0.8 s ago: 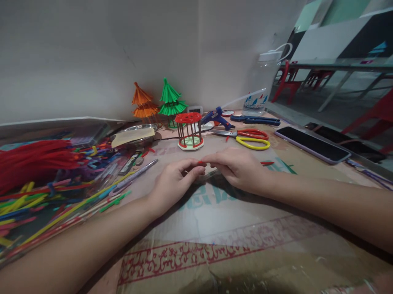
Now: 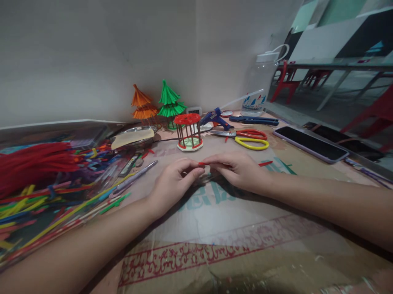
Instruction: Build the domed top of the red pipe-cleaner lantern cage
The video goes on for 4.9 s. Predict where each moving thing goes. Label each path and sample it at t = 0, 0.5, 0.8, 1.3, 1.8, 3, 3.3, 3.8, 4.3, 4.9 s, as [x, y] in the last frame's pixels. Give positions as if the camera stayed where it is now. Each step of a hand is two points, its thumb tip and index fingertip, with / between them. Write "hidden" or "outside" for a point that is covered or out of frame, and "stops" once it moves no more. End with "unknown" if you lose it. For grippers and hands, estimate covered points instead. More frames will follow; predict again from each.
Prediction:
left hand: [202, 169]/[203, 174] [202, 169]/[201, 172] [204, 169]/[199, 173] [203, 168]/[198, 173] [203, 168]/[198, 173] [198, 165]/[195, 175] [199, 164]/[196, 174] [202, 168]/[199, 172] stops
right hand: [214, 165]/[200, 164] [213, 166]/[199, 164] [213, 166]/[200, 164] [213, 166]/[201, 164] [213, 167]/[201, 165] [211, 170]/[211, 171] [210, 168]/[206, 167] [211, 167]/[206, 168] [212, 165]/[199, 165] [213, 165]/[200, 165]

